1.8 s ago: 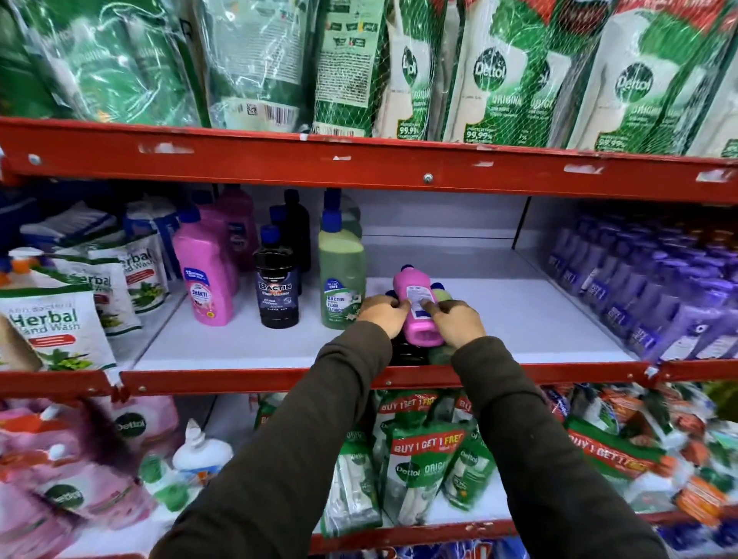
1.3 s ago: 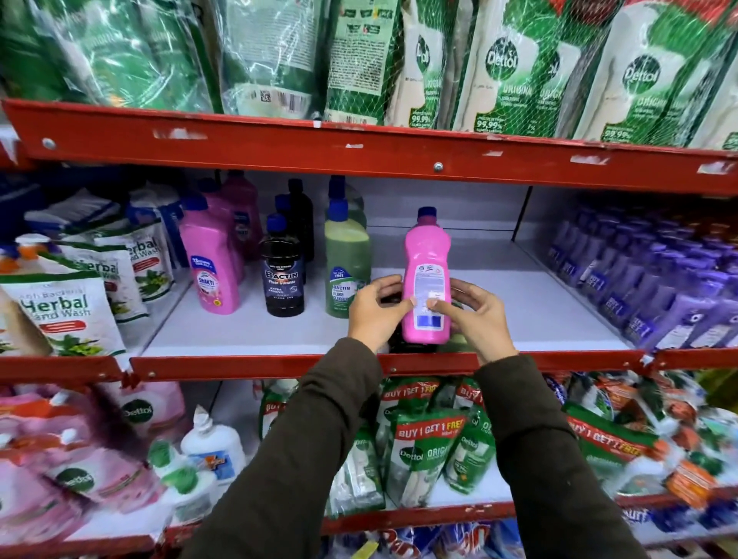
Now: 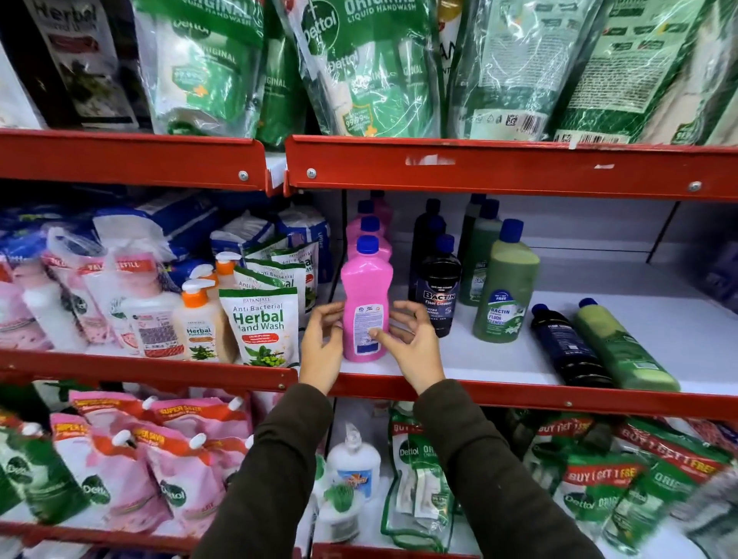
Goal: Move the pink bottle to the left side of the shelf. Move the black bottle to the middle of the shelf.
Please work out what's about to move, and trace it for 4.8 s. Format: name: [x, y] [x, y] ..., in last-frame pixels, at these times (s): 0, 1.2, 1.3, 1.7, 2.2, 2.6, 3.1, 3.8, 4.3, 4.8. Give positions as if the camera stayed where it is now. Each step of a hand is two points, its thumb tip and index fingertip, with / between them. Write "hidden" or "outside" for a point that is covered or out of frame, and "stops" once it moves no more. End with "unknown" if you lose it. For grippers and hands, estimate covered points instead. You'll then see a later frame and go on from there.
black bottle with blue cap: [568, 349] [568, 349] [568, 349] [564, 344] [584, 324] [489, 314] [446, 318] stops
left hand: [339, 327]/[345, 308] [398, 335]/[380, 321] [446, 333]/[431, 316] [570, 343]/[551, 357] [578, 349]/[556, 322] [472, 342]/[462, 311] [415, 332]/[421, 314] [433, 350]/[418, 326] [434, 350]/[415, 327] [586, 341]/[560, 326]
right hand: [371, 335]/[391, 309] [482, 325]/[476, 310] [530, 326]/[520, 309] [590, 354]/[581, 346] [592, 351]/[593, 330] [491, 344]/[500, 319] [448, 346]/[464, 320] [460, 331]/[451, 318] [474, 330]/[473, 308] [638, 342]/[642, 343]

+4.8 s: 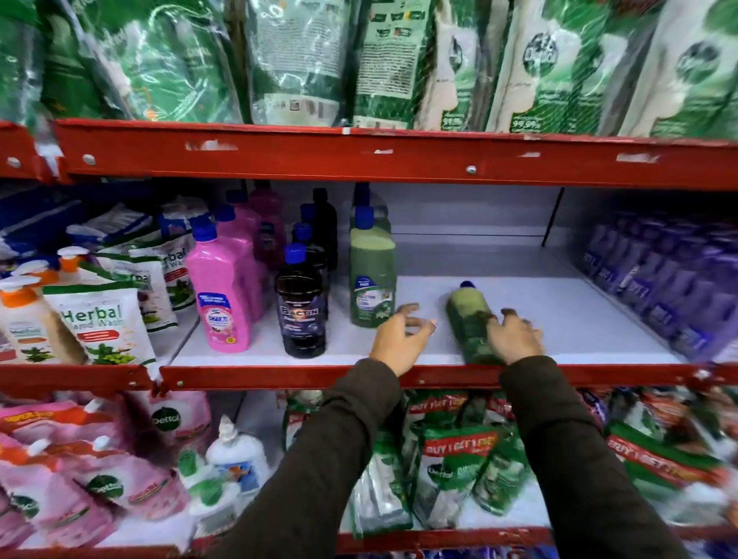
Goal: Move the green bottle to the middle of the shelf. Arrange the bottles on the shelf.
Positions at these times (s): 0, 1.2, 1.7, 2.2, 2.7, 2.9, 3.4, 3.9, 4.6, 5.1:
pink bottle with blue cap: [219, 288] [219, 288] [219, 288] [219, 288] [219, 288] [219, 288] [219, 288] [219, 288] [200, 304] [189, 305]
green bottle with blue cap: [474, 323] [389, 295] [385, 295] [380, 296] [383, 301] stops
left hand: [434, 321]/[420, 308] [361, 329]/[362, 315] [372, 342]/[359, 306] [337, 303]/[354, 288] [342, 320]/[353, 298] [272, 325]/[273, 298] [257, 301]/[276, 285] [194, 315]/[203, 290] [154, 316]/[186, 308] [250, 330]/[253, 304]
right hand: [490, 320]/[500, 321] [402, 333]/[406, 308] [399, 311]/[391, 304] [425, 295]/[406, 281] [425, 317]/[424, 293] [376, 334]/[371, 308] [325, 304]/[323, 285] [290, 326]/[287, 304] [228, 316]/[227, 296] [319, 335]/[324, 315]

